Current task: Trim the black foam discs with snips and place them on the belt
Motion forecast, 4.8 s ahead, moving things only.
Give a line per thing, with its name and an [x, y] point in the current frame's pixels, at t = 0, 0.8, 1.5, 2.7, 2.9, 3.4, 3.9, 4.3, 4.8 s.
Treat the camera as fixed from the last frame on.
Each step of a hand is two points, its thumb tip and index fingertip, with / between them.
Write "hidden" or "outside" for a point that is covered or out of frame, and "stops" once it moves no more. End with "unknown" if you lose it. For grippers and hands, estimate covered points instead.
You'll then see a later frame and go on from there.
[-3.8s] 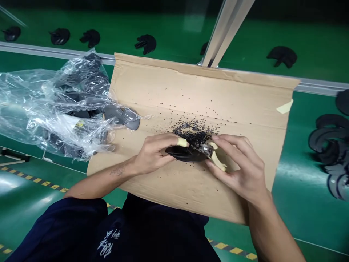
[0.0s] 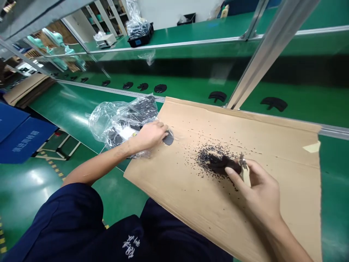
yellow-handled snips: [244, 170] [247, 170] [240, 171] [236, 179] [237, 185] [240, 190] [238, 187] [239, 186] [229, 178]
black crescent piece: [225, 165] [226, 171] [221, 173] [219, 175] [217, 173] [220, 176] [219, 176] [217, 176] [210, 170]
black foam disc: [167, 138] [213, 157] [212, 163] [214, 170] [210, 166] [212, 169] [212, 168] [209, 169] [205, 164]
left hand: [169, 135]/[167, 135] [216, 158]/[217, 150] [212, 163]/[219, 155] [215, 173]/[219, 169] [218, 176]/[220, 166] [219, 179]/[225, 168] [216, 176]/[221, 168] [219, 179]/[223, 168] [217, 177]/[220, 168]
right hand: [226, 165]/[229, 162] [229, 169]/[229, 169] [224, 169]/[225, 171] [221, 174]/[224, 170] [224, 177]/[223, 174] [222, 180]/[226, 179] [221, 178]/[224, 177] [220, 177]/[224, 177] [226, 175]/[223, 169]

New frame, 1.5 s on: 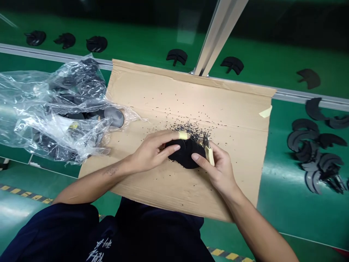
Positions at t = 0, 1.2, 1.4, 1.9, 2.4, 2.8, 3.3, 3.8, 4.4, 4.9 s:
yellow-handled snips: [208, 149] [204, 158] [205, 164] [208, 171] [205, 168] [206, 167] [198, 157] [197, 158] [201, 151] [200, 174]
black crescent piece: [190, 154] [188, 156] [186, 155] [189, 161] [188, 161] [186, 161] [178, 154] [178, 156] [178, 149] [185, 156]
black foam disc: [178, 149] [181, 156] [176, 153] [176, 159] [176, 158] [173, 159] [170, 153] [171, 155] [170, 149] [180, 152]
left hand: [180, 145]/[186, 135] [184, 155]/[188, 150] [186, 159]/[188, 147] [186, 166]/[192, 152] [183, 162]/[188, 152] [186, 166]/[191, 151] [185, 160]/[188, 150] [184, 162]/[187, 154] [182, 153]/[184, 143] [179, 153]/[187, 147]
right hand: [192, 151]/[194, 150] [189, 156]/[192, 150] [192, 157]/[191, 156] [191, 161]/[194, 163] [190, 159]/[191, 161] [188, 160]/[192, 160] [195, 153]/[192, 149] [196, 154]/[192, 152] [197, 150]/[195, 145] [192, 165]/[191, 162]

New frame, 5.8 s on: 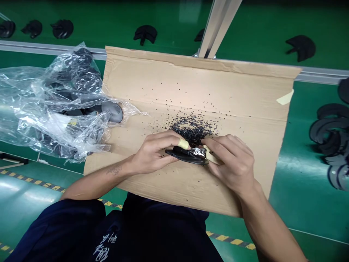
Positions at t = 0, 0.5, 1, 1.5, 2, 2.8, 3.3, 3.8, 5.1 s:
yellow-handled snips: [205, 153] [204, 156] [206, 146] [215, 143] [221, 162] [226, 146] [233, 150] [227, 152] [217, 150]
black crescent piece: [191, 156] [191, 159] [125, 58] [69, 18] stops
black crescent piece: [146, 33] [146, 33] [146, 33] [140, 26] [198, 142] [202, 135] [207, 137] [205, 136] [197, 151]
black foam disc: [180, 154] [179, 153] [121, 61] hidden hidden hidden hidden hidden hidden
black foam disc: [113, 112] [113, 112] [113, 112] [113, 112] [113, 112] [119, 114] [187, 139] [184, 135] [184, 150]
left hand: [185, 154]/[188, 148] [187, 157]/[190, 148] [119, 57]/[129, 60] [136, 24]/[133, 23] [180, 123]/[189, 124] [120, 113]/[118, 109] [189, 137]/[188, 124] [185, 134]/[177, 126] [187, 149]/[190, 138]
right hand: [204, 147]/[199, 141] [205, 150]/[199, 150] [210, 142]/[204, 135] [219, 136]/[212, 130] [203, 152]/[205, 142] [205, 141]/[217, 151] [209, 145]/[212, 147] [204, 144]/[210, 147] [198, 147]/[202, 143]

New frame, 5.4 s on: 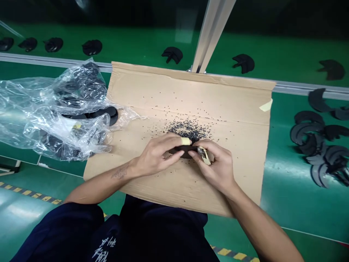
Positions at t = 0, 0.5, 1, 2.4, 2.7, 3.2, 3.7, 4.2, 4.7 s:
yellow-handled snips: [203, 154] [208, 166] [205, 164] [203, 164] [203, 163] [209, 159] [200, 154] [198, 157] [199, 151]
black crescent piece: [189, 151] [190, 157] [187, 159] [187, 158] [187, 156] [184, 153] [180, 153] [181, 155] [179, 153]
black foam disc: [181, 151] [178, 154] [176, 158] [179, 157] [179, 155] [174, 151] [170, 153] stops
left hand: [184, 151]/[191, 140] [188, 161]/[195, 146] [186, 161]/[190, 151] [183, 157]/[190, 150] [185, 161]/[191, 151] [186, 158]/[190, 146] [184, 159]/[189, 148] [186, 161]/[189, 152] [184, 158]/[186, 148]
right hand: [190, 150]/[192, 150] [191, 158]/[191, 155] [190, 158]/[188, 154] [189, 157]/[189, 156] [189, 156]/[188, 156] [191, 155]/[193, 154] [193, 150]/[190, 145] [196, 150]/[192, 149] [199, 147]/[193, 145]

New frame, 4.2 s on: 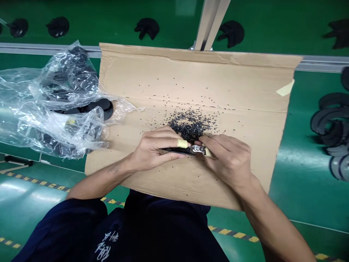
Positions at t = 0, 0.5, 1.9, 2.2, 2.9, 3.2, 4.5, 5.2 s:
yellow-handled snips: [203, 151] [203, 145] [209, 146] [208, 147] [205, 152] [215, 145] [183, 130] [225, 138]
black crescent piece: [183, 151] [181, 148] [194, 152] [194, 154] [194, 157] [185, 147] [70, 26] [70, 26]
black crescent piece: [147, 28] [147, 28] [147, 28] [147, 28] [147, 28] [147, 28] [156, 131] [200, 134]
black foam disc: [172, 150] [170, 148] [182, 149] [181, 150] [183, 153] [169, 144] hidden hidden
black foam disc: [104, 109] [104, 109] [104, 109] [104, 109] [104, 109] [104, 109] hidden [110, 105]
left hand: [188, 157]/[192, 147] [187, 153]/[189, 142] [179, 146]/[192, 138] [176, 143]/[192, 140] [180, 147]/[193, 145] [168, 144]/[182, 138] [139, 112]/[148, 116] [103, 106]/[102, 96]
right hand: [201, 143]/[196, 143] [203, 139]/[196, 138] [201, 142]/[199, 136] [202, 140]/[200, 135] [203, 141]/[200, 140] [210, 138]/[203, 136] [173, 129]/[166, 112] [200, 132]/[209, 137]

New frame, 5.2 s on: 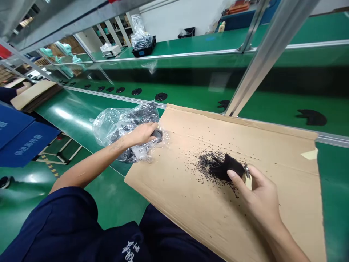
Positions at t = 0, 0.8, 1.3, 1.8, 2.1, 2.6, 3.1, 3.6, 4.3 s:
yellow-handled snips: [248, 177] [247, 182] [250, 181] [246, 181] [242, 182] [242, 183] [241, 184] [241, 186] [240, 195]
black crescent piece: [229, 167] [230, 174] [232, 172] [230, 171] [226, 174] [226, 174] [224, 175] [224, 174] [222, 179]
black foam disc: [156, 135] [212, 168] [204, 156] [205, 162] [211, 168] [211, 171] [211, 171] [210, 170] [210, 178]
left hand: [155, 135]/[156, 129] [218, 167]/[213, 161] [210, 159]/[209, 151] [208, 162]/[207, 149] [210, 166]/[219, 153] [213, 170]/[222, 158] [211, 168]/[222, 156] [213, 169]/[218, 165] [220, 184]/[226, 174]
right hand: [228, 167]/[235, 174] [228, 174]/[229, 175] [231, 172]/[233, 176] [229, 170]/[235, 179] [224, 172]/[226, 175] [224, 176]/[226, 178] [222, 175]/[227, 181] [223, 177]/[226, 176] [222, 186]/[222, 181]

